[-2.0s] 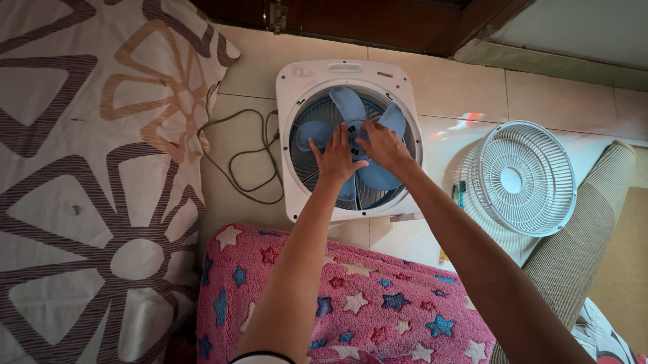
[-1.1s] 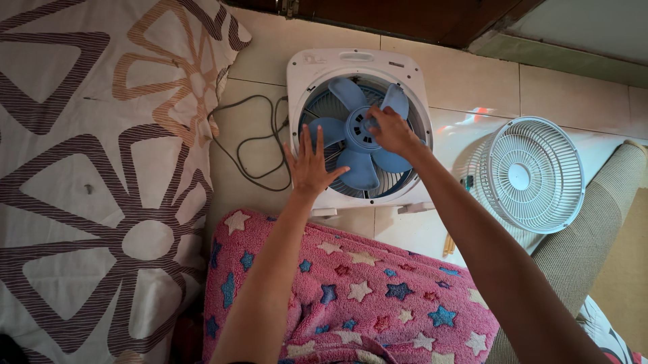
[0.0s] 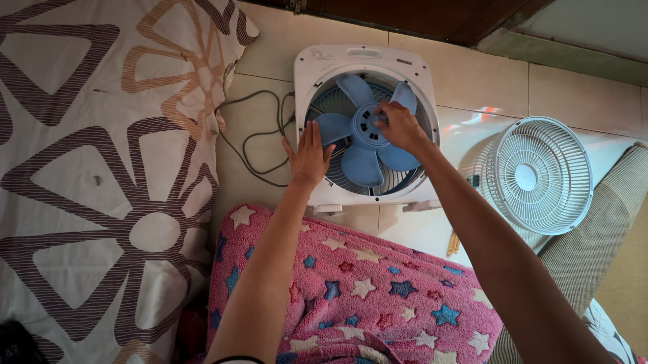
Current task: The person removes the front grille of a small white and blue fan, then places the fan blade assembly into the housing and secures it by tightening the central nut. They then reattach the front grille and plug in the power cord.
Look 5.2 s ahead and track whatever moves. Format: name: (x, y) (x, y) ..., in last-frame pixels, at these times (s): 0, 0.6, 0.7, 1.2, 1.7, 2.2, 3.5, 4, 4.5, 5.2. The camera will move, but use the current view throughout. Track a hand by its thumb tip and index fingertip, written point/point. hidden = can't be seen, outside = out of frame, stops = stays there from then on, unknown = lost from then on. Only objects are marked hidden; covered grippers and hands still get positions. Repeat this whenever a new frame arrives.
small blue fan nut: (379, 120) (383, 120) (382, 119) (380, 120) (378, 122) (383, 121) (415, 152) (475, 239) (395, 359) (240, 261)
white and blue box fan: (367, 127) (366, 128) (366, 128) (367, 127) (366, 128) (366, 127) (382, 146) stops
left hand: (333, 144)/(313, 120) (337, 147)/(316, 119) (338, 146)/(318, 119) (339, 147)/(318, 119) (355, 149)/(344, 121) (360, 149)/(354, 121) (415, 187)/(408, 156) (497, 312)/(486, 283) outside (215, 329)/(228, 326)
right hand: (375, 123)/(375, 110) (376, 123)/(376, 110) (371, 123)/(382, 103) (375, 126)/(379, 103) (377, 134)/(380, 113) (381, 125)/(386, 110) (445, 177)/(437, 162) (530, 322)/(515, 301) outside outside

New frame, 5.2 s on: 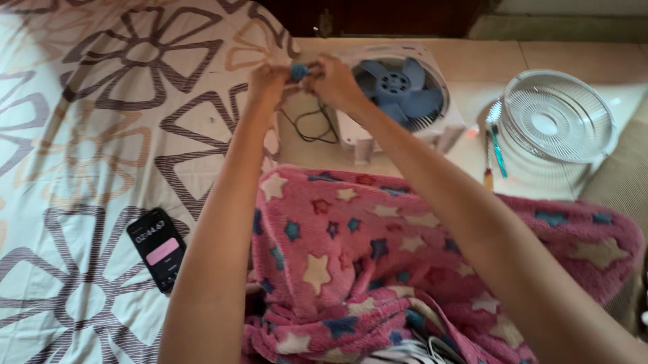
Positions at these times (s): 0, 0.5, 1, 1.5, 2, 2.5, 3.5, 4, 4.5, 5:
small blue fan nut: (298, 72) (228, 97) (228, 106) stops
white and blue box fan: (397, 98) (397, 98) (397, 98) (397, 98) (394, 96) (391, 106) (395, 108) (400, 103) (404, 81) (403, 67)
left hand: (290, 67)/(296, 72) (212, 90)/(218, 92) (215, 90)/(213, 98) (304, 51)/(299, 55) (353, 63)/(345, 81) (353, 64)/(348, 85) (363, 72)/(356, 77) (370, 66)/(361, 63) (373, 46)/(363, 37) (366, 45)/(355, 39)
right hand: (297, 80)/(300, 63) (230, 92)/(227, 85) (237, 98)/(232, 86) (394, 47)/(393, 43) (460, 65)/(466, 69) (447, 82)/(455, 96) (454, 83)/(452, 103) (470, 68)/(457, 87) (471, 59)/(460, 85) (483, 43)/(476, 62)

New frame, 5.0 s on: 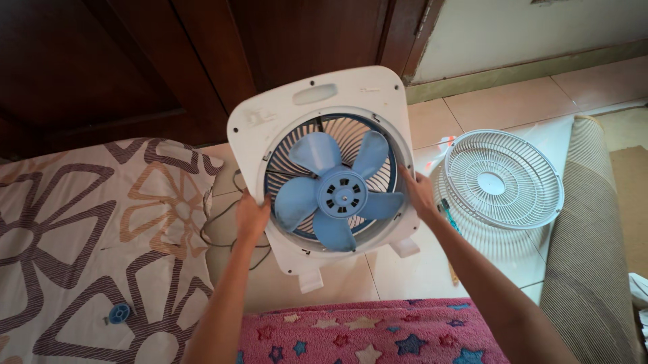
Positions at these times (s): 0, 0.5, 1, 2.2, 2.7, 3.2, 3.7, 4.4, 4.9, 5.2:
white and blue box fan: (329, 179) (337, 176) (354, 175) (370, 190) stops
gray power cord with plug: (224, 220) (224, 220) (224, 220) (224, 220) (240, 231) (242, 232) (235, 238) (237, 236) (238, 206) (237, 195)
left hand: (269, 196)/(256, 189) (272, 195)/(257, 183) (286, 203)/(266, 189) (221, 254)/(208, 243) (203, 257)/(199, 249) (198, 253)/(198, 247) (195, 251)/(195, 234) (212, 265)/(214, 256) (229, 254)/(217, 232) (229, 248)/(221, 232)
right hand: (401, 166)/(400, 181) (401, 176)/(408, 174) (412, 181)/(420, 178) (305, 292)/(307, 274) (226, 295)/(217, 281) (230, 279)/(228, 275) (203, 240)/(203, 237) (195, 227)/(197, 223) (192, 200)/(188, 197) (187, 183)/(177, 182)

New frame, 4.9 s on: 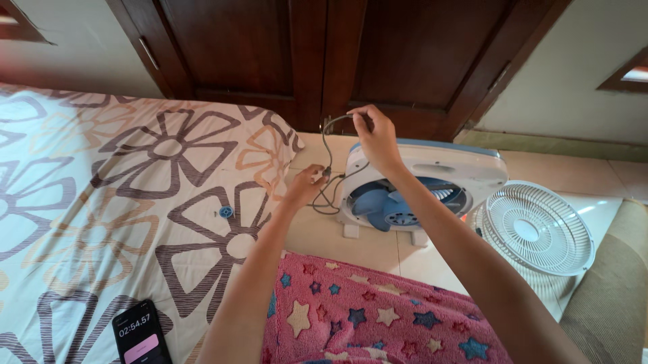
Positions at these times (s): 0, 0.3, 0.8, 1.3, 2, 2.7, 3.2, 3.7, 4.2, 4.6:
gray power cord with plug: (330, 160) (337, 150) (336, 122) (341, 134) (333, 131) (345, 130) (338, 128) (317, 139) (307, 140) (304, 156)
left hand: (330, 176)/(324, 163) (335, 169)/(332, 159) (327, 143)/(323, 147) (322, 98)/(338, 111) (332, 108)/(342, 123) (338, 138)/(331, 135) (344, 131)/(339, 139) (304, 125)/(320, 130) (300, 126)/(314, 133) (305, 143)/(309, 152)
right hand: (355, 115)/(350, 115) (371, 98)/(363, 99) (392, 84)/(388, 91) (361, 146)/(369, 150) (375, 145)/(386, 155) (362, 107)/(353, 117) (355, 113)/(358, 119) (336, 157)/(343, 164) (330, 171)/(343, 181) (326, 157)/(353, 157)

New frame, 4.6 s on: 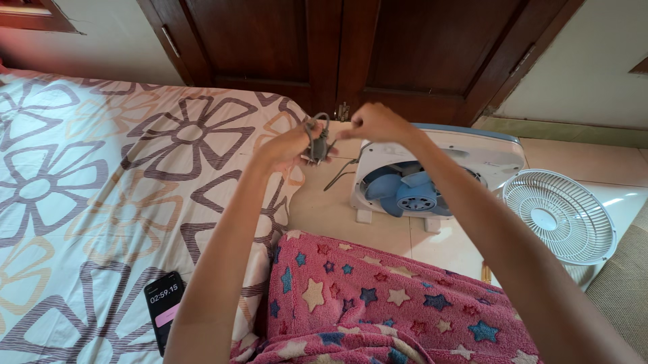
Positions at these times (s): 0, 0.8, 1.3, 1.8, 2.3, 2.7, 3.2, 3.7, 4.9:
gray power cord with plug: (319, 140) (319, 129) (327, 136) (309, 131) (311, 136) (317, 141) (318, 122) (318, 136) (320, 145)
left hand: (320, 125)/(324, 135) (321, 129)/(325, 130) (323, 112)/(338, 123) (286, 106)/(310, 115) (311, 107)/(321, 128) (329, 133)/(321, 148) (318, 110)/(321, 133) (298, 96)/(320, 127) (334, 154)/(312, 149)
right hand: (339, 139)/(365, 140) (325, 118)/(330, 121) (330, 129)/(333, 125) (326, 159)/(333, 160) (328, 143)/(345, 149) (329, 121)/(350, 126) (332, 110)/(331, 119) (330, 157)/(332, 163) (329, 112)/(334, 128)

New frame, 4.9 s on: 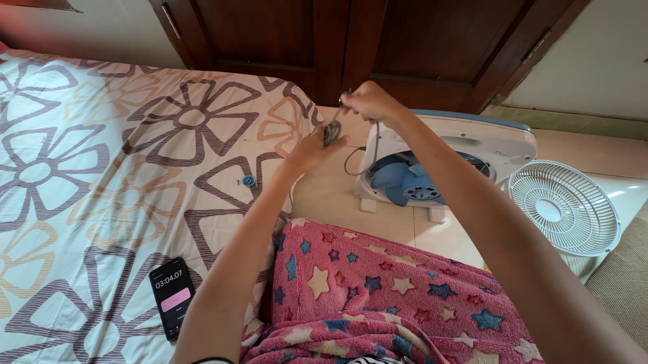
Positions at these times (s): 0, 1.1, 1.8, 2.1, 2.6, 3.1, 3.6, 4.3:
gray power cord with plug: (332, 130) (320, 125) (317, 139) (326, 131) (317, 130) (319, 130) (321, 127) (324, 136)
left hand: (346, 140)/(323, 134) (310, 91)/(324, 115) (332, 130)/(328, 148) (340, 146)/(309, 116) (337, 137)/(297, 127) (344, 139)/(300, 124) (336, 131)/(300, 117) (309, 118)/(324, 123)
right hand: (342, 96)/(347, 113) (342, 160)/(344, 178) (340, 132)/(344, 136) (330, 111)/(331, 109) (337, 117)/(334, 112) (340, 126)/(343, 115) (346, 128)/(351, 122) (335, 148)/(341, 146)

